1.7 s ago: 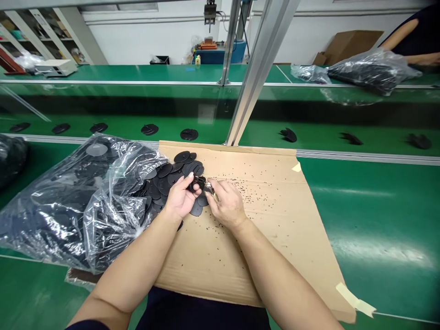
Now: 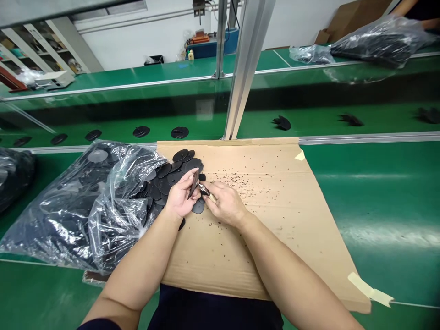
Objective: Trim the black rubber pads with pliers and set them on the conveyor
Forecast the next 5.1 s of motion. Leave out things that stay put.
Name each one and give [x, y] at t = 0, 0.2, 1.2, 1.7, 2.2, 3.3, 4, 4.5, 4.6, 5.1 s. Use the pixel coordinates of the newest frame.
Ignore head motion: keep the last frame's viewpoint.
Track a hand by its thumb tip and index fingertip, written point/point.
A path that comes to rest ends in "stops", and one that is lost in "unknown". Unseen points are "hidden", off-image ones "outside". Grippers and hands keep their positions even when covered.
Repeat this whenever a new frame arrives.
stack of black rubber pads: [194, 182] [194, 183] [197, 185] [192, 185] [194, 186] [191, 170] [203, 181] stops
cutting pliers with cream handles: [206, 192] [207, 192] [204, 197] [205, 192] [204, 194] [206, 191] [227, 187] [228, 181] [227, 181] [224, 185]
left hand: [196, 177]/[197, 169] [197, 177]/[198, 170] [197, 176]/[198, 170] [197, 179]/[199, 171] [198, 179]/[200, 172] [187, 169]/[182, 169] [205, 181]/[201, 174] [209, 184]/[204, 174] stops
right hand: [206, 196]/[200, 183] [206, 197]/[200, 184] [211, 199]/[204, 194] [209, 196]/[201, 186] [211, 198]/[203, 189] [212, 196]/[205, 188] [218, 188]/[217, 180] [217, 181]/[218, 179] [217, 182]/[217, 179] [211, 183]/[216, 187]

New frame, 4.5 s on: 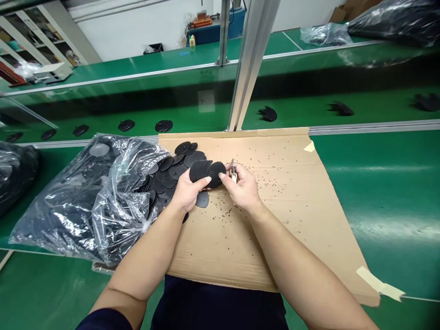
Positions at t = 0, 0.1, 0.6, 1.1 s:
cutting pliers with cream handles: [233, 173] [232, 174] [228, 178] [231, 185]
right hand: [221, 174]/[223, 171] [221, 175]/[221, 172] [215, 176]/[220, 180] [214, 179]/[221, 183]

